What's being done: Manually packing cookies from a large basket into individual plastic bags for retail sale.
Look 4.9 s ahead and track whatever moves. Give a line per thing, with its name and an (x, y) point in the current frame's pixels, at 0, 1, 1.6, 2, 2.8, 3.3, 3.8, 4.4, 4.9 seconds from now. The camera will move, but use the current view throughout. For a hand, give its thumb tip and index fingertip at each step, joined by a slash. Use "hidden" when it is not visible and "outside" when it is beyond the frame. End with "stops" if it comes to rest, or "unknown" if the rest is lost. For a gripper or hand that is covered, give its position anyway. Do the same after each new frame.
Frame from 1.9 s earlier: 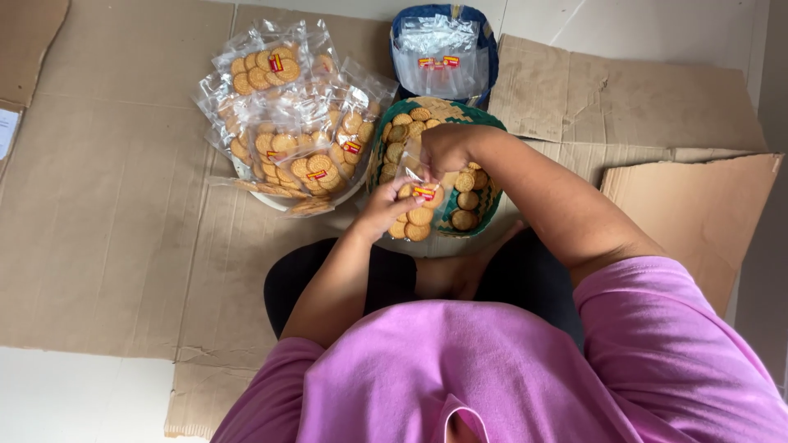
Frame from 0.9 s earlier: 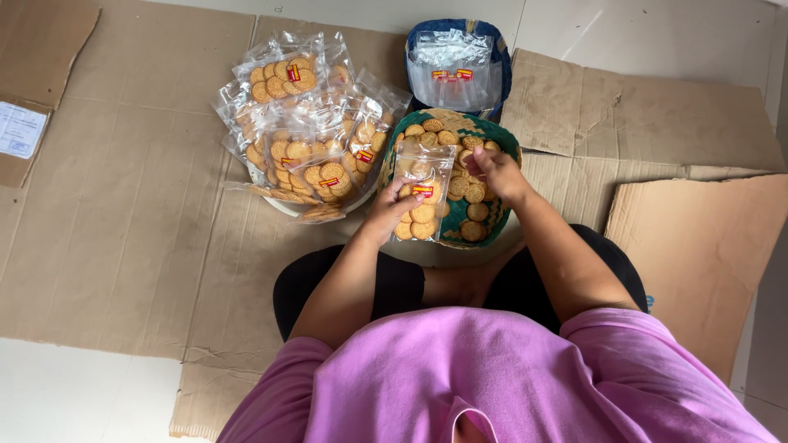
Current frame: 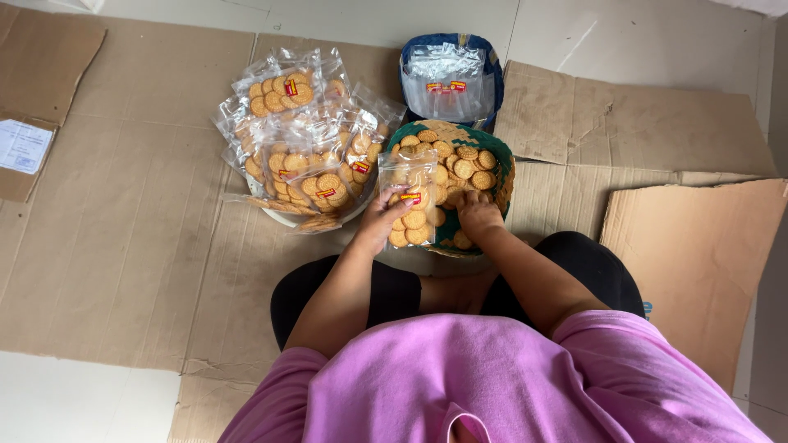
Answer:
clear plastic cookie bag with red label: (409, 199) (404, 193) (417, 206) (421, 210) (408, 201) (395, 192) (401, 197) (413, 203) (425, 208)
round golden cookie: hidden (493, 139) (424, 163) (418, 194) (398, 185) (379, 177) (387, 182) (404, 188) (416, 198)
left hand: (412, 204)/(407, 187) (408, 199)/(402, 180) (423, 214)/(419, 188) (425, 217)/(422, 198) (415, 200)/(413, 190) (393, 188)/(392, 182) (392, 191)/(396, 187) (409, 198)/(411, 192) (422, 206)/(422, 201)
right hand: (465, 212)/(463, 196) (494, 147)/(507, 120) (430, 165)/(430, 156) (424, 212)/(425, 191) (404, 154)/(398, 140) (468, 217)/(471, 214) (471, 212)/(473, 205) (466, 173)/(460, 167) (441, 159)/(444, 142)

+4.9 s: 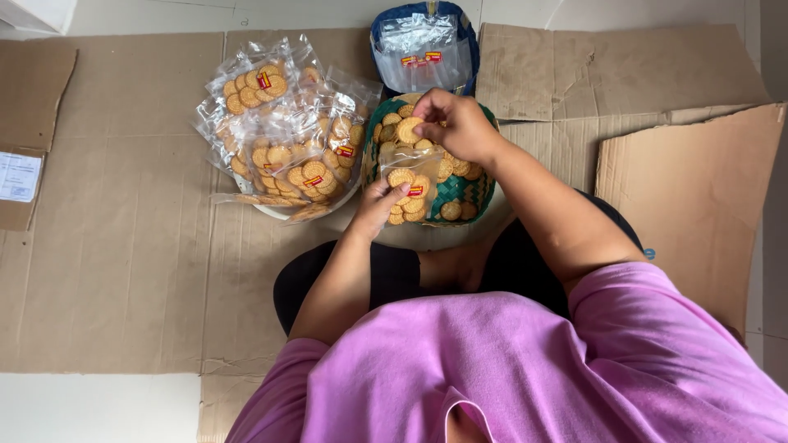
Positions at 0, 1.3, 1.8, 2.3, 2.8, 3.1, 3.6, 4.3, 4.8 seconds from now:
round golden cookie: (410, 130) (416, 173) (414, 174) hidden hidden hidden hidden hidden hidden
left hand: (407, 186)/(407, 180) (416, 194)/(405, 171) (412, 187)/(405, 175) (413, 185)/(412, 177) (408, 180)/(411, 176) (402, 172)/(405, 166) (394, 173)/(398, 173) (412, 173)/(410, 175) (405, 171)/(405, 174)
right hand: (417, 134)/(417, 117) (417, 168)/(413, 160) (411, 168)/(410, 162) (416, 182)/(413, 177) (421, 169)/(421, 169) (428, 162)/(431, 174) (431, 164)/(430, 173) (407, 176)/(415, 176) (413, 167)/(416, 169)

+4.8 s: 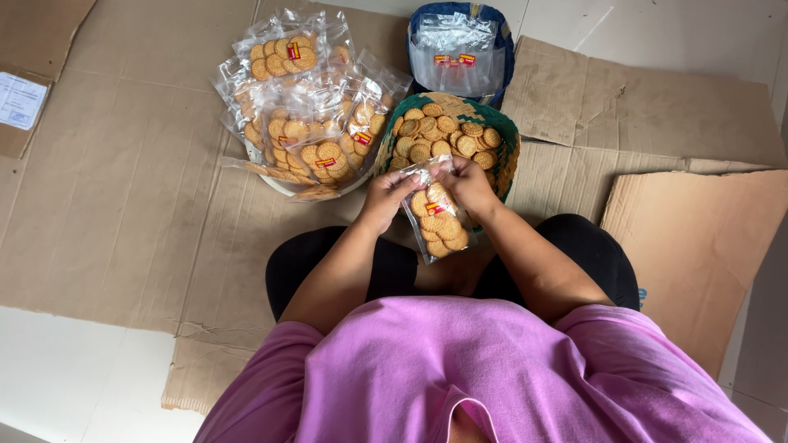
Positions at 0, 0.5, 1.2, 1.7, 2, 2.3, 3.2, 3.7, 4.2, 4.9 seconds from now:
clear plastic cookie bag with red label: (435, 210) (438, 208) (447, 207) (452, 151) (343, 36) (321, 61) stops
clear plastic cookie bag with red label: hidden hidden hidden hidden hidden hidden (465, 54) (458, 54) (412, 188) (414, 217)
left hand: (419, 175)/(417, 178) (417, 175)/(415, 176) (415, 175)/(416, 178) (409, 168)/(412, 165) (416, 174)/(417, 161) (412, 175)/(413, 166) (413, 172)/(420, 165) (411, 169)/(423, 163) (380, 161)/(409, 158) (405, 181)/(446, 181)
right hand: (428, 174)/(431, 176) (442, 165)/(446, 171) (452, 159)/(457, 169) (456, 99)/(454, 105) (386, 33)/(379, 31) (347, 100)/(350, 109) (430, 90)/(469, 57) (475, 82)/(472, 76) (431, 219)/(423, 214) (431, 203)/(441, 159)

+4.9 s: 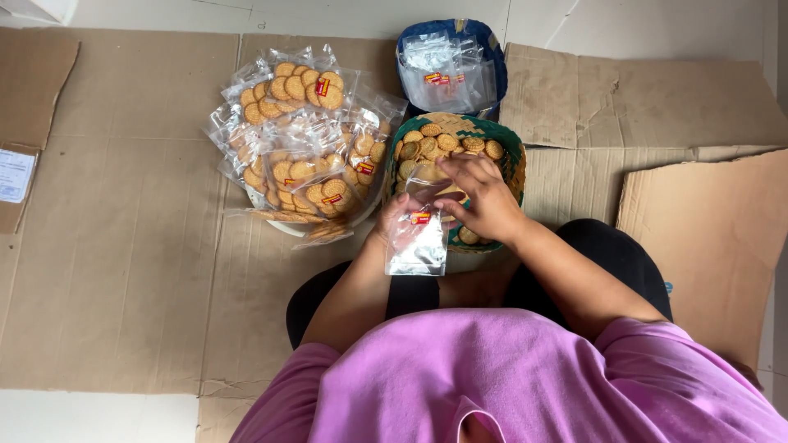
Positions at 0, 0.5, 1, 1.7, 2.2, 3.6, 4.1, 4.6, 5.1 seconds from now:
clear plastic cookie bag with red label: (419, 221) (434, 237) (446, 196) (450, 237) (439, 207) (444, 225) (448, 229) (450, 220) (433, 200)
round golden cookie: hidden hidden hidden hidden hidden (491, 141) (450, 217) (447, 199) (422, 184)
left hand: (405, 188)/(445, 183) (442, 233)/(462, 200) (319, 165)/(351, 123) (455, 213)/(475, 199) (421, 183)/(452, 181) (435, 188)/(463, 206) (440, 191)/(470, 214) (455, 220)/(455, 205) (437, 194)/(435, 181)
right hand: (434, 206)/(437, 162) (470, 235)/(475, 229) (472, 213)/(478, 211) (477, 231)/(487, 227) (468, 125)/(461, 124) (500, 146)/(504, 141) (472, 228)/(457, 215) (461, 205)/(453, 182) (469, 144)/(466, 137)

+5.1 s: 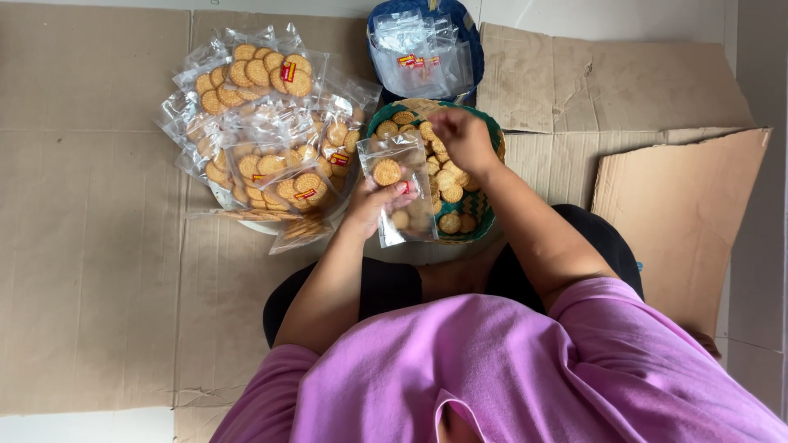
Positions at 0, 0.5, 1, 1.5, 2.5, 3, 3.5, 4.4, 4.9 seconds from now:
clear plastic cookie bag with red label: (399, 190) (405, 198) (412, 202) (414, 198) (415, 199) (418, 201) (416, 202) (416, 162) (418, 177)
round golden cookie: (387, 172) (396, 182) (405, 187) (405, 183) (408, 181) (412, 184) (411, 182) (411, 164) (404, 179)
round golden cookie: hidden hidden (427, 143) (430, 164) (428, 180) (432, 185) (429, 184) (414, 179) (416, 191)
left hand: (402, 183)/(400, 168) (409, 194)/(406, 177) (418, 202)/(416, 184) (420, 195)/(417, 183) (419, 194)/(418, 180) (423, 200)/(420, 179) (417, 197)/(414, 166) (398, 180)/(401, 168) (401, 184)/(404, 179)
right hand: (433, 130)/(430, 122) (445, 155)/(448, 136) (431, 143)/(429, 130) (427, 158)/(425, 152) (429, 183)/(422, 170) (429, 189)/(430, 175) (433, 194)/(430, 173) (448, 178)/(437, 167) (439, 191)/(421, 172)

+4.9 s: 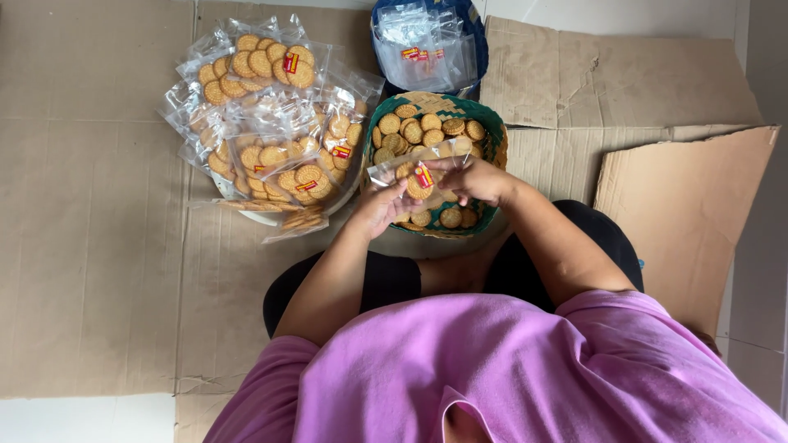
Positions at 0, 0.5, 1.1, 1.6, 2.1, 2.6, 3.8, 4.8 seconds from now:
clear plastic cookie bag with red label: (421, 171) (418, 192) (431, 195) (425, 184) (412, 159) (412, 155) (404, 166) (397, 156)
round golden cookie: (408, 174) (401, 203) (409, 209) (399, 215) (380, 173) (378, 167) (371, 173) (363, 163)
round golden cookie: (419, 186) (418, 208) (425, 217) (419, 223) (390, 190) (390, 183) (381, 189) (367, 184)
left hand: (405, 178)/(408, 173) (404, 183)/(403, 170) (411, 195)/(423, 196) (417, 214)/(416, 202) (386, 174)/(386, 172) (390, 174)/(396, 181) (375, 172)/(381, 173) (359, 163)/(356, 166)
right hand: (441, 186)/(424, 167) (439, 205)/(426, 195) (452, 194)/(438, 183) (442, 164)/(445, 161) (439, 149)/(445, 151) (442, 144)/(442, 141) (434, 162)/(428, 157) (441, 178)/(436, 168)

